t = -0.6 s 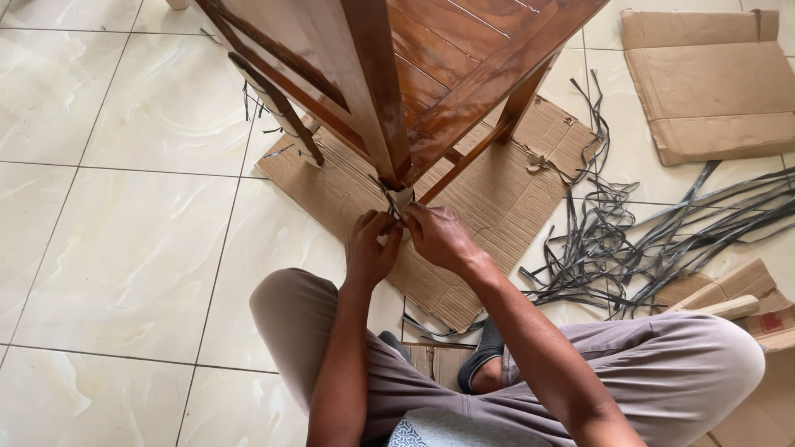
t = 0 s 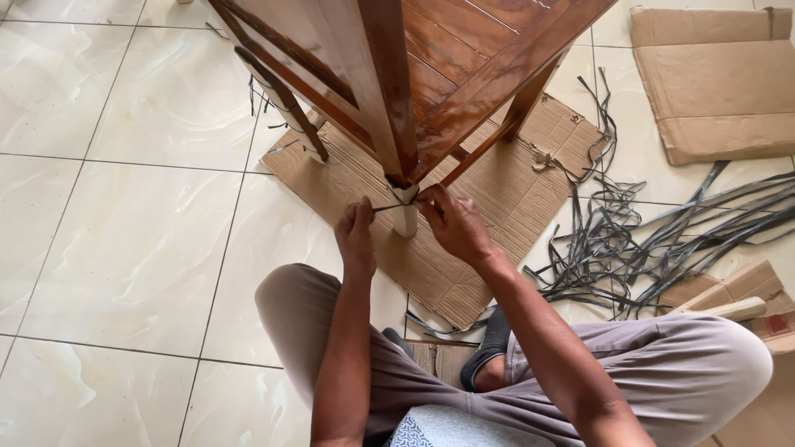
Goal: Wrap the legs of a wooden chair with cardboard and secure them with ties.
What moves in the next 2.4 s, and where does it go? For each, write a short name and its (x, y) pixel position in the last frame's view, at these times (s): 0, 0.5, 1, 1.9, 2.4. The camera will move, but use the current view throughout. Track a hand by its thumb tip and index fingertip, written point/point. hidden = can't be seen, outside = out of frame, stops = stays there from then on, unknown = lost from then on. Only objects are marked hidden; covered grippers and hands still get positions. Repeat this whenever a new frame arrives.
left hand: (366, 197)/(369, 218) (344, 181)/(360, 196) (351, 158)/(360, 183) (382, 202)/(395, 226) (384, 198)/(399, 201)
right hand: (418, 207)/(419, 198) (422, 205)/(417, 199) (421, 209)/(412, 204) (410, 224)/(398, 210) (408, 216)/(406, 214)

